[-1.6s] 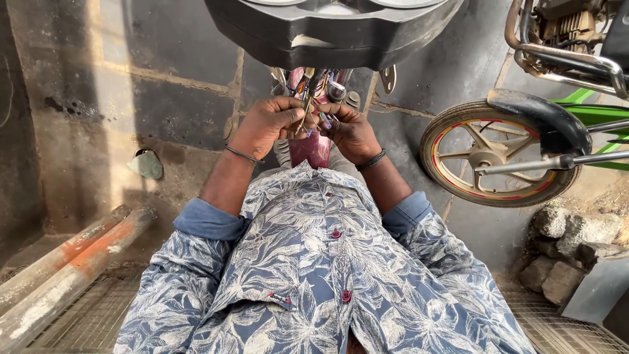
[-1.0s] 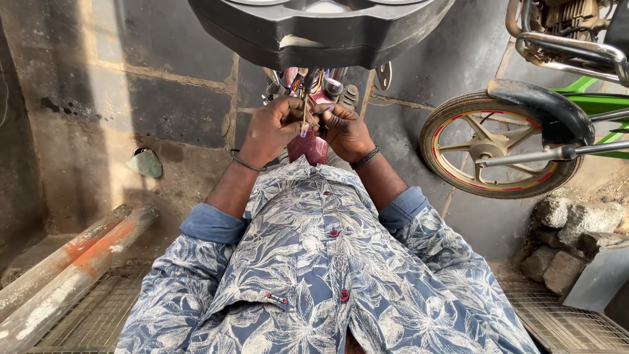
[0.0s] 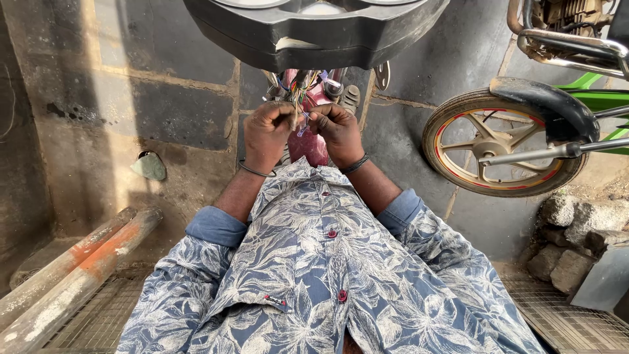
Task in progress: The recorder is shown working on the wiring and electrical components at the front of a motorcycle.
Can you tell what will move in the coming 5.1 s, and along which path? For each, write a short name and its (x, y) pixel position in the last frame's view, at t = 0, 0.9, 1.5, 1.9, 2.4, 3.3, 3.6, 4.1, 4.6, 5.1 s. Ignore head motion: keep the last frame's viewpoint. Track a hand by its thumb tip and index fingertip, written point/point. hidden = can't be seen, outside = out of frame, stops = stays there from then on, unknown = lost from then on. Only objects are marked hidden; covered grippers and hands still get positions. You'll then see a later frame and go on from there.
left hand: (297, 113)/(293, 111) (292, 115)/(288, 111) (295, 117)/(287, 113) (297, 121)/(292, 111) (295, 112)/(293, 107) (287, 110)/(284, 104) (288, 110)/(285, 106) (289, 110)/(285, 103) (285, 111)/(281, 100) (284, 109)/(279, 97)
right hand: (313, 115)/(311, 115) (311, 118)/(309, 112) (312, 120)/(311, 114) (312, 118)/(309, 113) (312, 116)/(309, 114) (322, 127)/(313, 105) (323, 123)/(314, 112) (323, 126)/(317, 105) (326, 118)/(319, 108) (340, 106)/(323, 98)

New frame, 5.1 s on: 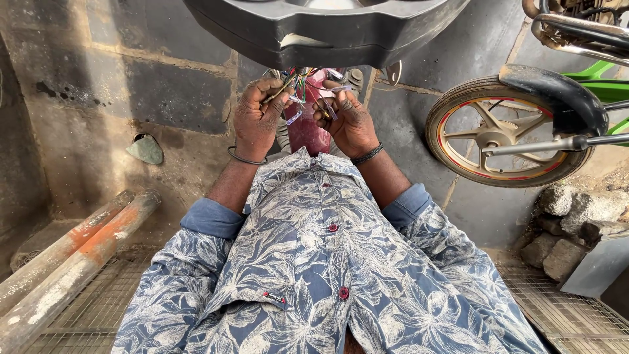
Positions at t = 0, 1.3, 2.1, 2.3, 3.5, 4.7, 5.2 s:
left hand: (284, 96)/(279, 84) (283, 107)/(286, 92) (300, 118)/(309, 121) (306, 118)/(308, 130) (302, 137)/(291, 115) (275, 102)/(295, 96) (282, 102)/(296, 98)
right hand: (344, 95)/(326, 85) (337, 94)/(331, 99) (338, 98)/(335, 105) (337, 97)/(333, 105) (336, 98)/(331, 107) (350, 96)/(322, 92) (347, 100)/(325, 91)

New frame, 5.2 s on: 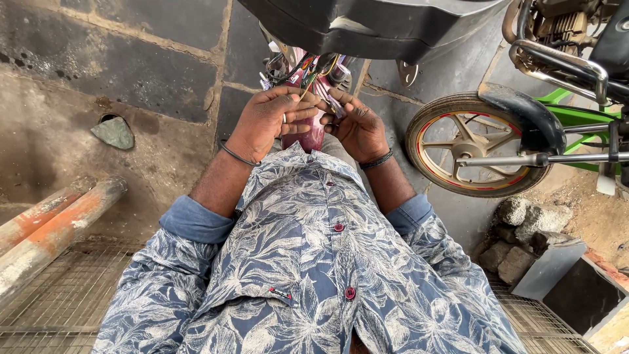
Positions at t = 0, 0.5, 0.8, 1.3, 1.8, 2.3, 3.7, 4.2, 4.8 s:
bundle of multicolored wires with connectors: (312, 78) (312, 78) (314, 79) (314, 80) (336, 78) (323, 68) (315, 61) (307, 59) (307, 36)
left hand: (293, 96)/(305, 94) (291, 97)/(304, 96) (286, 88)/(308, 93) (290, 96)/(310, 95) (314, 108)/(327, 102) (307, 99)/(316, 92) (277, 54)/(253, 52) (279, 58)/(230, 14) (269, 55)/(259, 8)
right hand: (355, 102)/(332, 91) (352, 103)/(334, 92) (341, 109)/(330, 99) (329, 117)/(329, 107) (341, 111)/(341, 102) (340, 108)/(334, 99) (328, 99)/(322, 95) (365, 157)/(337, 113) (272, 33)/(254, 37)

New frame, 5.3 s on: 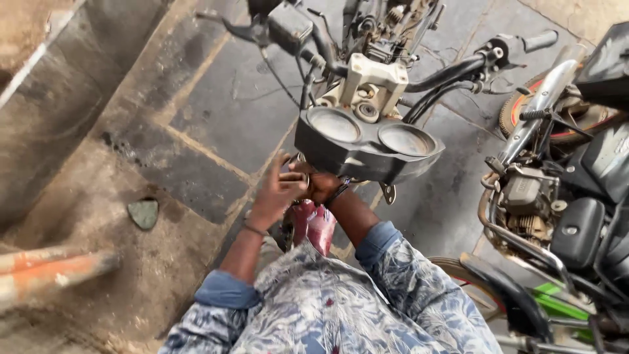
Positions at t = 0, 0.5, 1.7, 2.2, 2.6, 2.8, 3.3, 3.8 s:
bundle of multicolored wires with connectors: (316, 192) (299, 189) (292, 183) (318, 190) (318, 190) (318, 190) (318, 190) (342, 195)
left hand: (304, 181)/(282, 147) (285, 126)/(300, 128) (297, 118)/(306, 119) (297, 193)/(276, 155) (304, 179)/(291, 154) (303, 187)/(299, 153) (308, 183)/(305, 157) (338, 212)/(338, 203)
right hand: (296, 165)/(286, 169) (284, 158)/(290, 163) (275, 157)/(283, 164) (330, 219)/(332, 215) (380, 191)/(380, 189) (384, 187)/(383, 188) (386, 196)/(386, 201) (363, 225)/(359, 217)

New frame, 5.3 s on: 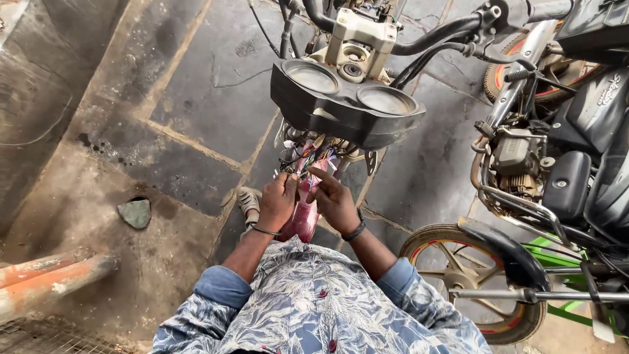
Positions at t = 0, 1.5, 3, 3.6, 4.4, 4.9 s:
left hand: (295, 175)/(293, 184) (312, 177)/(312, 172) (289, 172)/(289, 162) (289, 196)/(290, 194) (255, 183)/(273, 182) (278, 253)/(257, 241)
right hand: (315, 188)/(312, 168) (321, 186)/(336, 154) (326, 190)/(328, 175) (321, 180)/(329, 157) (521, 250)/(478, 197) (362, 287)/(368, 277)

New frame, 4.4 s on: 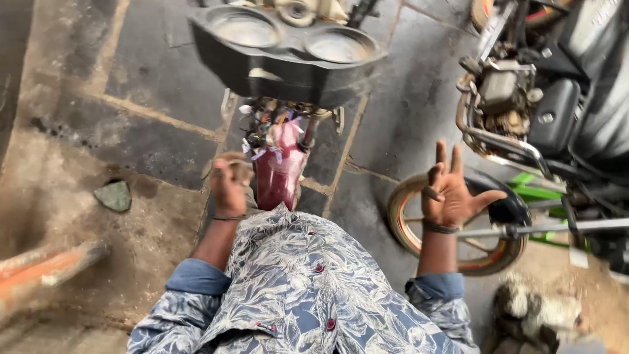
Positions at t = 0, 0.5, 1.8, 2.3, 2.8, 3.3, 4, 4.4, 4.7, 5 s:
bundle of multicolored wires with connectors: (269, 126) (269, 126) (269, 126) (269, 126) (269, 126) (289, 144) (297, 144) (292, 138) stops
left hand: (218, 167)/(240, 162) (268, 228)/(246, 219) (265, 221)/(242, 215) (258, 220)/(239, 208) (273, 166)/(272, 159) (298, 161)/(295, 144) (288, 153)/(290, 151) (256, 209)/(251, 209) (247, 224)/(235, 230) (240, 170)/(236, 168)
right hand: (502, 192)/(454, 143) (357, 245)/(362, 234) (375, 239)/(385, 230) (371, 214)/(379, 210) (349, 216)/(356, 207) (334, 209)/(338, 196) (292, 166)/(299, 155) (321, 188)/(325, 178) (327, 210)/(329, 204) (347, 214)/(350, 209)

